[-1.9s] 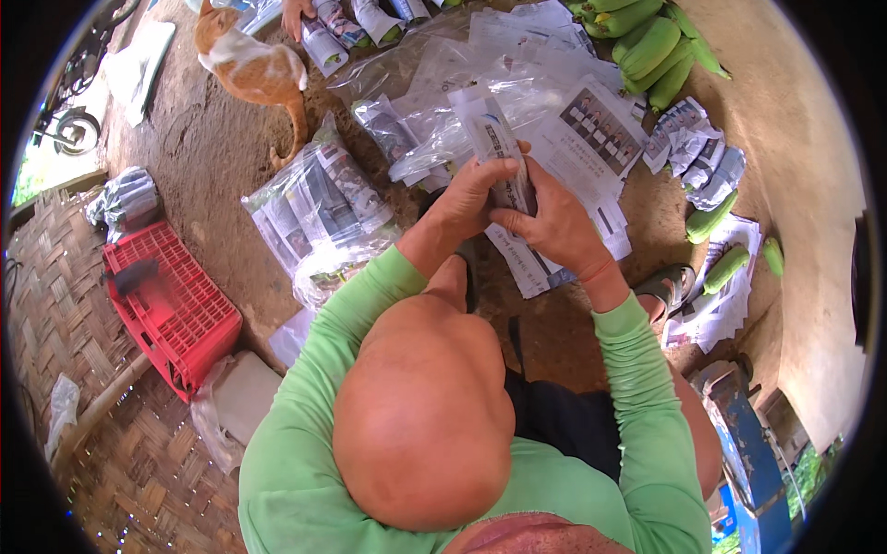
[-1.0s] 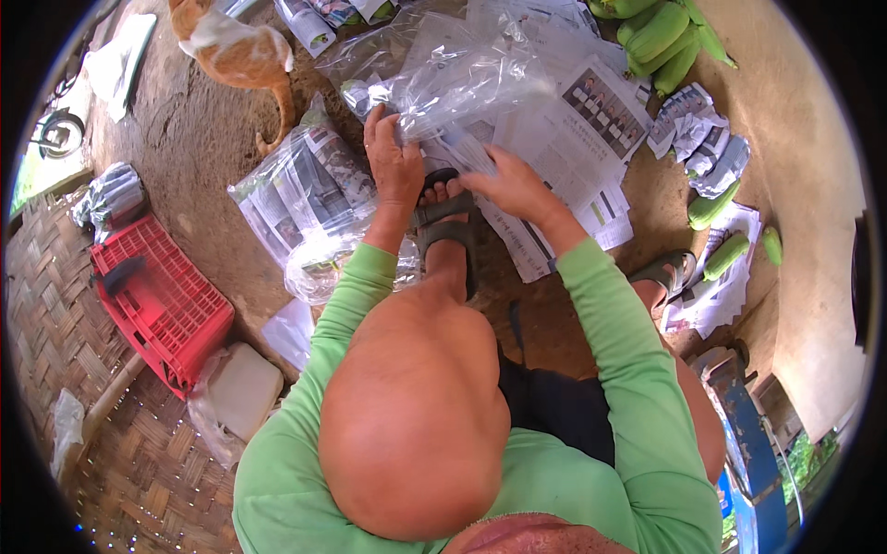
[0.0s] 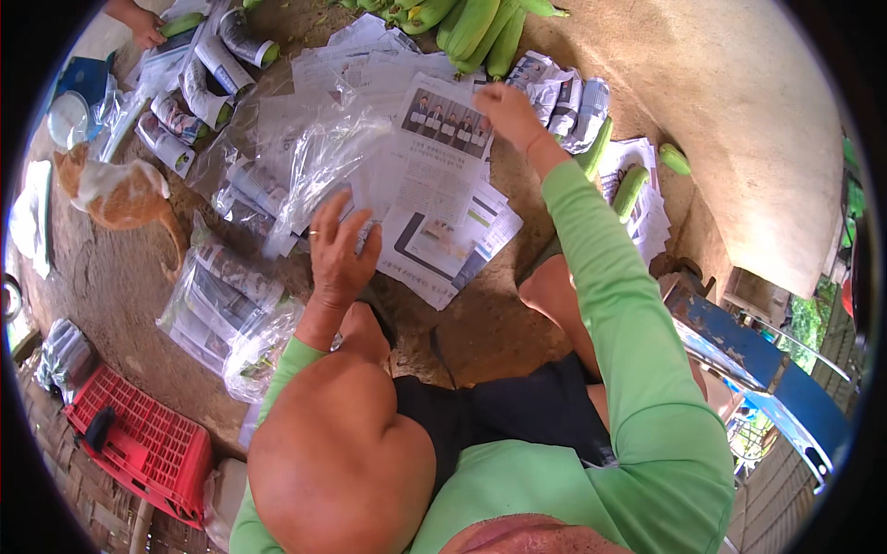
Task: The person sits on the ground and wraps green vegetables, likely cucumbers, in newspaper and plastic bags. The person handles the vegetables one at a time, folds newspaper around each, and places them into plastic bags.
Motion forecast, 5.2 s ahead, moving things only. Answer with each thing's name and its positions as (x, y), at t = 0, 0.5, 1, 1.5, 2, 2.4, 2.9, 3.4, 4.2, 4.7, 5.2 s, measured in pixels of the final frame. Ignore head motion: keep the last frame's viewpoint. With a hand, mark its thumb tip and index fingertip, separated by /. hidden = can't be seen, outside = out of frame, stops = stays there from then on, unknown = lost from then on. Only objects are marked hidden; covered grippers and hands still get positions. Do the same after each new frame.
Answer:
green gourd: (474, 25) (474, 24) (411, 206) (387, 226) (377, 226) (375, 226) (370, 225) (369, 226) (379, 217) (365, 223) (361, 224)
newspaper sheet with group photo: (438, 150) (438, 150) (438, 150) (438, 150) (438, 150) (438, 150) (439, 146) (440, 150) (426, 184) (410, 183) (415, 185)
left hand: (373, 229)/(365, 210) (399, 252)/(397, 240) (403, 235)/(390, 211) (397, 239)/(388, 221) (390, 238)/(376, 224) (386, 233)/(377, 223) (379, 233)/(372, 221) (376, 232)/(371, 219) (373, 225)/(390, 217) (363, 226)/(372, 215) (359, 221)/(366, 216)
right hand: (473, 98)/(475, 104) (452, 25)/(468, 48) (406, 228)/(406, 230) (489, 181)/(491, 177) (457, 215)/(471, 214) (448, 222)/(450, 192) (433, 213)/(423, 193) (432, 194)/(416, 174) (459, 225)/(433, 208) (443, 252)/(417, 216) (467, 207)/(463, 220)

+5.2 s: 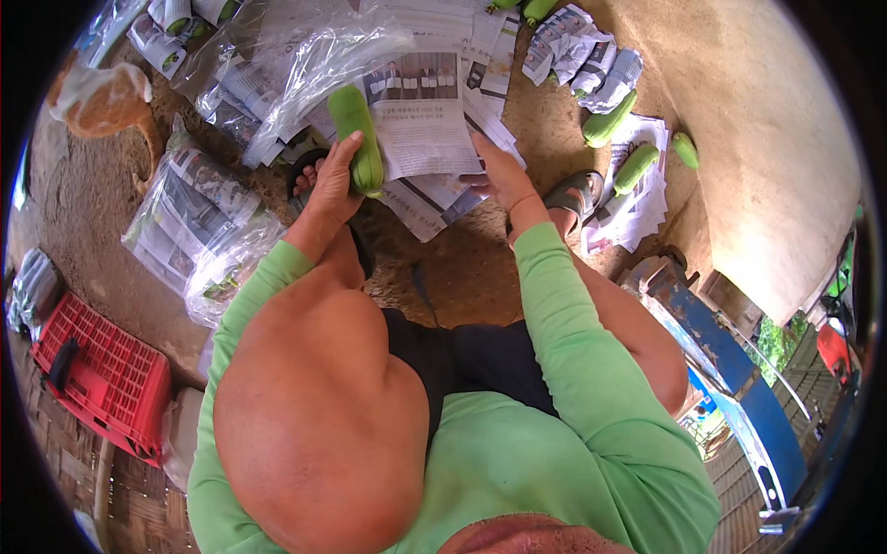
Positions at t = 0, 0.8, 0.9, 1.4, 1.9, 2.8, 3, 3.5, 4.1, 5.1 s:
green gourd: (356, 137) (450, 130) (448, 130) (430, 127) (419, 118) (402, 219) (437, 188) (374, 101) (401, 114) (303, 104)
newspaper sheet with group photo: (420, 108) (419, 122) (417, 119) (415, 104) (414, 100) (401, 219) (437, 188) (374, 101) (402, 114) (303, 104)
left hand: (355, 134)/(362, 132) (441, 163)/(428, 116) (440, 157)/(429, 115) (423, 161)/(404, 123) (390, 128)/(379, 126) (429, 216)/(448, 199) (438, 209)/(438, 149) (378, 116)/(388, 99) (350, 126)/(318, 94) (313, 115)/(285, 87)
right hand: (472, 140)/(464, 153) (478, 152)/(483, 160) (477, 151)/(482, 157) (485, 117)/(479, 114) (436, 138)/(426, 114) (445, 195)/(427, 171) (452, 208)/(450, 176) (375, 153)/(396, 107) (419, 148)/(415, 140) (328, 120)/(328, 99)

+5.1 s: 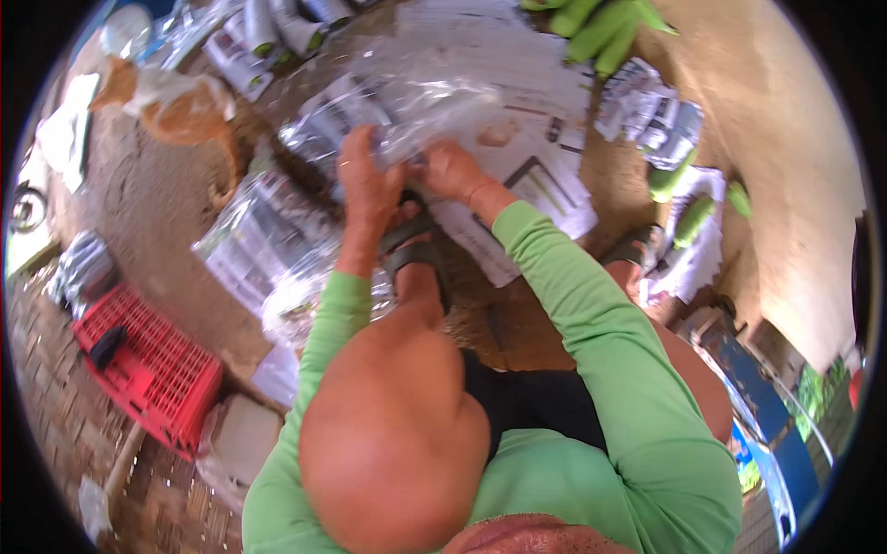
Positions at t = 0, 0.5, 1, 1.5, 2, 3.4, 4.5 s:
green gourd: (599, 30) (599, 30) (609, 30) (507, 162) (502, 165) (510, 164) (532, 188)
newspaper sheet with tablet picture: (520, 208) (520, 208) (520, 208) (520, 208) (520, 208) (549, 152) (508, 176)
left hand: (400, 158)/(373, 129) (477, 207)/(476, 189) (482, 210)/(480, 196) (481, 171)/(494, 176) (495, 197)/(473, 173) (500, 194)/(477, 165) (508, 245)/(510, 222)
right hand: (412, 163)/(413, 143) (582, 63)/(581, 77) (580, 48)/(585, 68) (473, 237)/(465, 232) (567, 192)/(582, 183) (578, 198)/(576, 199) (531, 227)/(524, 227)

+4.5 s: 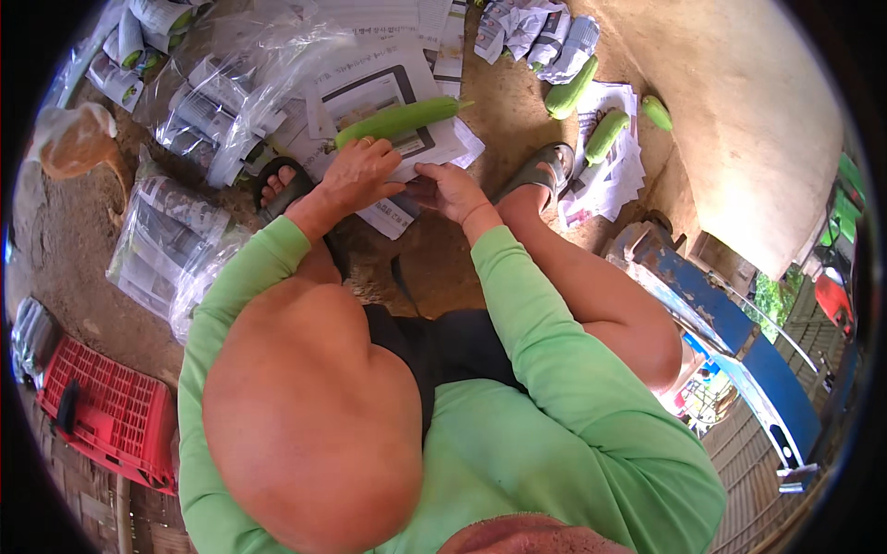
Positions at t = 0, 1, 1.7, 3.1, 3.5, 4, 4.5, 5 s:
green gourd: (398, 120) (389, 138) (386, 140) (387, 142) (386, 142) (388, 139) (386, 131) (393, 126)
left hand: (394, 189)/(392, 165) (364, 169)/(376, 151) (360, 185)/(370, 175) (363, 185)/(368, 179) (362, 185)/(369, 178) (341, 169)/(331, 135) (359, 157)/(347, 139) (344, 129)/(334, 130)
right hand: (419, 166)/(413, 168) (413, 159)/(414, 149) (416, 173)/(413, 160) (416, 172)/(415, 160) (417, 172)/(413, 159) (414, 159)/(417, 158) (404, 137)/(403, 131) (389, 143)/(380, 130)

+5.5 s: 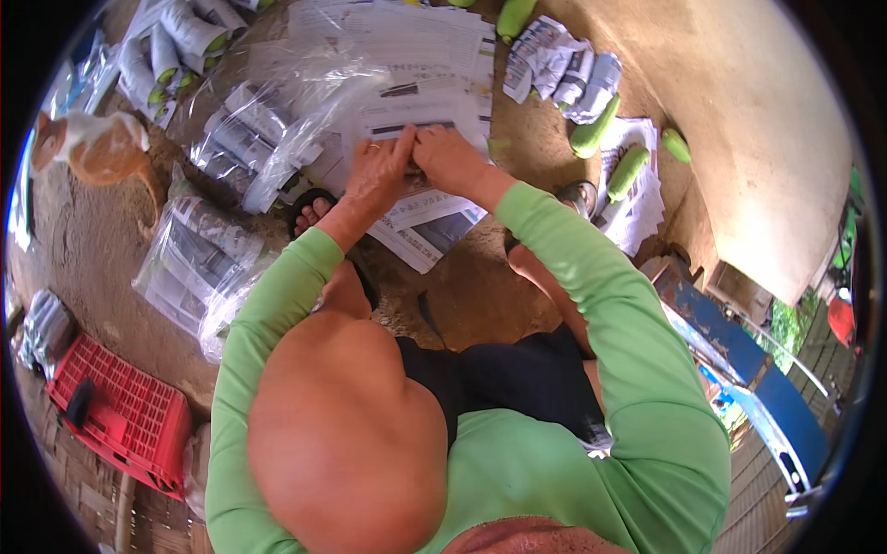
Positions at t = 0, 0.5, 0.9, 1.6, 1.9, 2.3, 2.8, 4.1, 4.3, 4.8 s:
green gourd: (419, 143) (422, 237) (430, 235) (425, 222) (419, 181) (343, 135) (304, 106) hidden hidden hidden
newspaper sheet with tablet picture: (419, 136) (422, 237) (430, 235) (425, 222) (419, 181) (343, 135) (304, 106) hidden hidden hidden
green gourd: (517, 14) (517, 14) (517, 14) (517, 14) (517, 14) (517, 14) (517, 14) outside (490, 59) (382, 182)
left hand: (409, 167)/(412, 126) (432, 248)/(449, 217) (418, 263)/(437, 228) (400, 242)/(400, 211) (309, 150)/(291, 118) (311, 142)/(301, 119) (289, 141)/(266, 124) (399, 210)/(398, 201) (392, 183)/(389, 170) (399, 203)/(388, 181)
right hand: (420, 166)/(413, 148) (446, 217)/(436, 200) (454, 245)/(434, 205) (459, 245)/(449, 210) (440, 200)/(435, 196) (348, 160)/(361, 138) (328, 127)/(330, 109) (524, 12)/(522, 25) (495, 86)/(478, 85) (477, 150)/(480, 144)

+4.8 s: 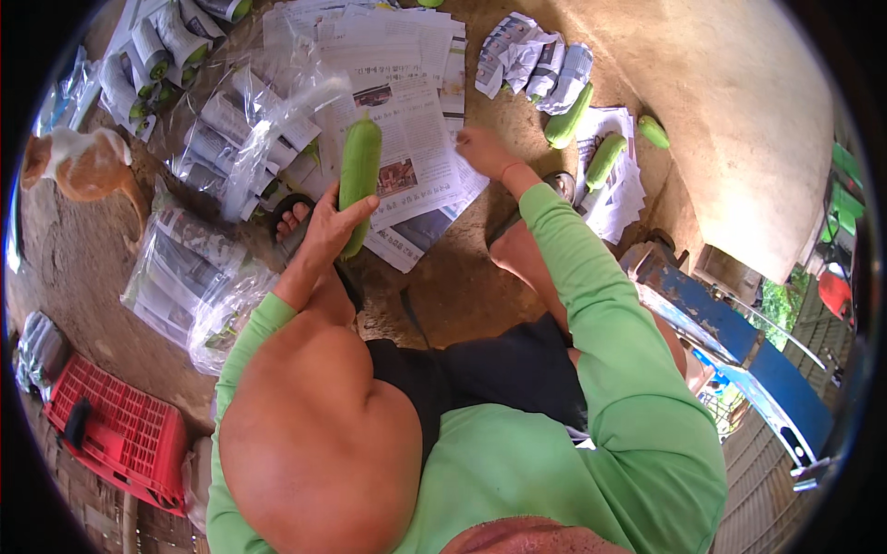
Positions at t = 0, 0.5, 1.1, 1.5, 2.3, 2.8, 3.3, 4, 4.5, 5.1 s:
green gourd: (358, 183) (359, 169) (368, 161) (403, 153) (411, 165) (407, 160) (381, 164) (380, 143) (410, 207) (397, 243)
newspaper sheet with reddish photo: (402, 145) (386, 151) (381, 153) (383, 142) (384, 133) (379, 128) (369, 130) (371, 115) (409, 207) (395, 243)
left hand: (376, 203)/(365, 183) (374, 197)/(350, 171) (377, 191)/(353, 158) (395, 182)/(389, 147) (401, 201)/(395, 193) (393, 184)/(389, 178) (340, 162)/(343, 148) (378, 162)/(367, 128) (406, 224)/(415, 181) (400, 271)/(416, 239)
right hand: (452, 147)/(455, 142) (418, 146)/(432, 136) (445, 187)/(446, 185) (450, 166)/(450, 159) (449, 160)/(448, 150) (417, 169)/(416, 158) (408, 152)/(405, 148) (389, 151)/(383, 142) (425, 227)/(422, 208) (429, 256)/(400, 216)

